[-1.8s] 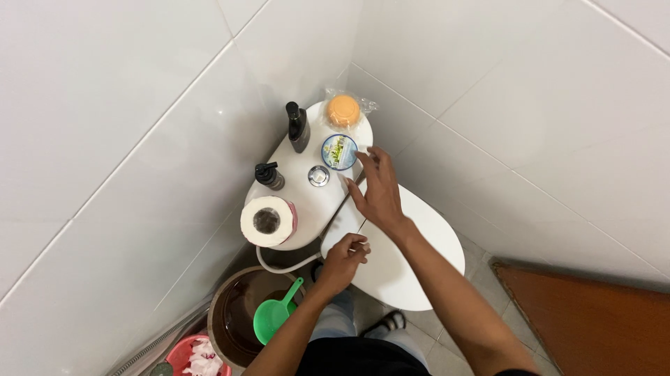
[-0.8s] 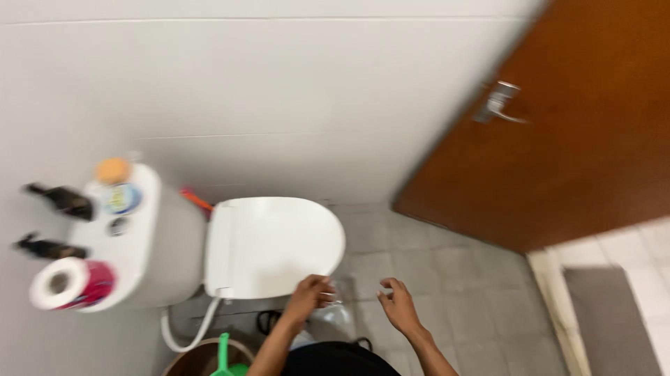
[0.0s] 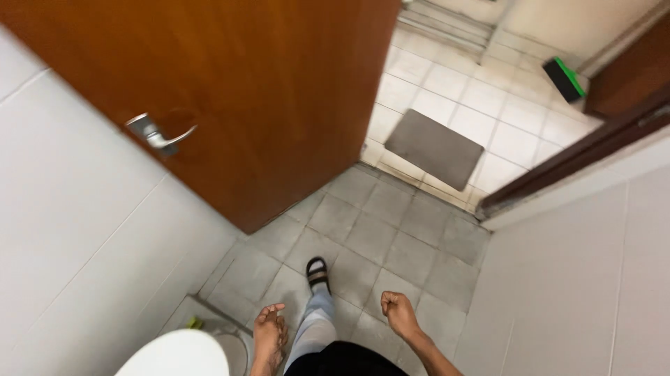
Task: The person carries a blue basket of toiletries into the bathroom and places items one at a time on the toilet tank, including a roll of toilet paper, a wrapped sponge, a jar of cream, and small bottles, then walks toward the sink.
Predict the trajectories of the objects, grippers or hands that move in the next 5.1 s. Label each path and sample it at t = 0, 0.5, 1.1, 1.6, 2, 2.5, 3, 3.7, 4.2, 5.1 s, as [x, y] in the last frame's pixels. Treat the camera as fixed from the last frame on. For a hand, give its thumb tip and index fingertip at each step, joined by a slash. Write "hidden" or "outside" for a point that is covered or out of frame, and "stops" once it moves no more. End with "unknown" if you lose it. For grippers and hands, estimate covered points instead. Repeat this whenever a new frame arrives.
left hand: [274, 307]/[284, 308] [319, 173]/[325, 175] [424, 106]/[425, 115] [463, 56]/[464, 66] [474, 24]/[472, 32] outside outside outside outside outside
right hand: [396, 312]/[391, 313] [410, 197]/[405, 195] [484, 127]/[484, 123] [509, 63]/[506, 63] [510, 3]/[508, 7] outside outside outside outside outside

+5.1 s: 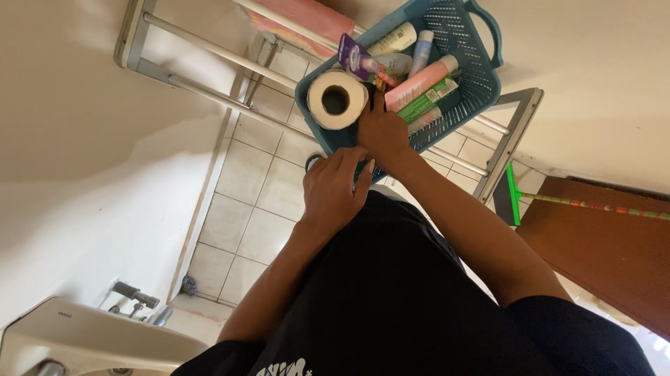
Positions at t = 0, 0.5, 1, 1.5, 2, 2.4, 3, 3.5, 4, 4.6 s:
small purple packet: hidden hidden hidden [399, 99] [392, 115] [402, 134] [421, 170] [343, 259] outside outside
purple toothbrush package: [361, 62] [361, 62] [361, 62] [350, 84] [358, 112] [358, 112] [358, 112] [358, 112] hidden hidden
left hand: [371, 167]/[365, 157] [374, 169]/[367, 158] [375, 167]/[369, 158] [377, 165]/[370, 156] [382, 163]/[372, 145] [392, 149]/[387, 143] [409, 161]/[413, 161] [308, 269]/[323, 251] outside outside
right hand: [365, 127]/[369, 93] [368, 120]/[370, 101] [388, 93]/[391, 79] [389, 111]/[388, 94] [396, 115]/[396, 110] [410, 143]/[402, 118] [435, 177]/[426, 164] [364, 269]/[356, 258] outside outside

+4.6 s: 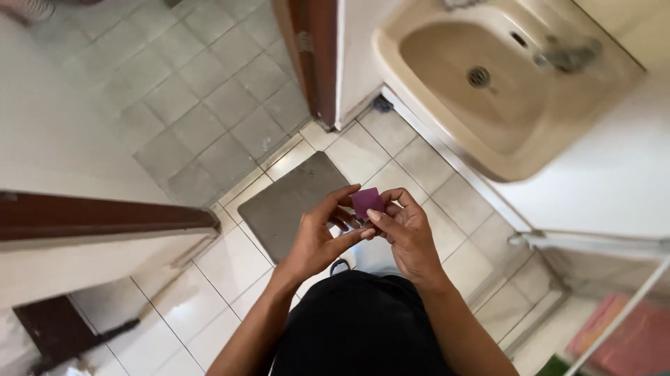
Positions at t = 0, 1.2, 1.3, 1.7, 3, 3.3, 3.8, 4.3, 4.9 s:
small purple packet: [366, 203] outside outside outside outside outside outside outside outside
left hand: [367, 228]/[358, 185] [76, 0]/[85, 4] outside outside outside outside outside outside outside
right hand: [373, 211]/[374, 206] outside outside outside outside outside outside outside outside

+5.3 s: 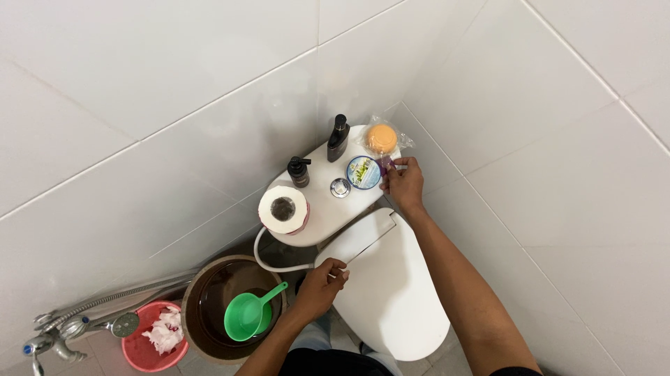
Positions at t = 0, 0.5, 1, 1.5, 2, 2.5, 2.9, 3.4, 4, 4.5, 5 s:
tall black bottle: [338, 139] [338, 139] [332, 140] [340, 151] [339, 141] [335, 149] [328, 151] stops
small black spray bottle: [299, 172] [299, 172] [299, 172] [300, 172] [315, 160] [314, 158] [306, 165] stops
toilet paper roll in pink wrapper: [284, 210] [284, 210] [284, 210] [284, 210] [284, 210] [284, 210] [284, 210] [284, 210] [282, 211] [278, 196] [277, 191]
left hand: [348, 276]/[345, 271] [322, 267]/[319, 257] [284, 184]/[266, 154] [301, 178]/[299, 159] [312, 165]/[315, 149] [312, 164]/[315, 148] [304, 172]/[304, 155] [304, 190]/[286, 154] [292, 234]/[258, 185] [286, 216]/[252, 172] [286, 221]/[248, 171]
right hand: [389, 166]/[394, 164] [375, 150]/[388, 141] [318, 155]/[336, 135] [324, 165]/[348, 144] [332, 156]/[344, 135] [335, 169]/[338, 138] [334, 166]/[334, 136] [381, 176]/[377, 146] [344, 232]/[340, 219] [350, 218]/[350, 203] [357, 209]/[362, 181]

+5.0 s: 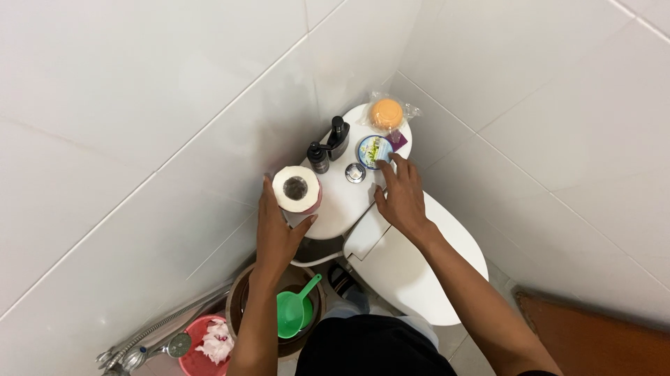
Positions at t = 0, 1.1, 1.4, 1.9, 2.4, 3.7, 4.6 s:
left hand: [313, 218]/[265, 177] [326, 240]/[277, 212] [321, 247]/[272, 223] [339, 255]/[329, 239] [368, 286]/[367, 280] outside outside
right hand: [380, 190]/[379, 162] [393, 171]/[401, 144] [387, 176]/[396, 151] [389, 206]/[401, 184] [400, 281]/[400, 268] outside outside

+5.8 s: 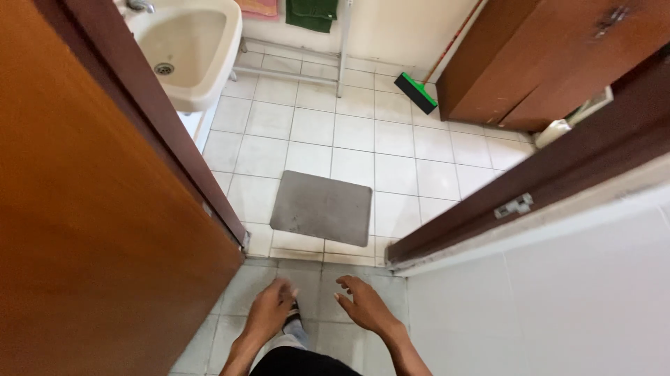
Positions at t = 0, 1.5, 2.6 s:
left hand: [293, 294]/[289, 288] [315, 70]/[307, 78] [259, 2]/[257, 11]
right hand: [337, 295]/[340, 281] [344, 65]/[344, 67] outside

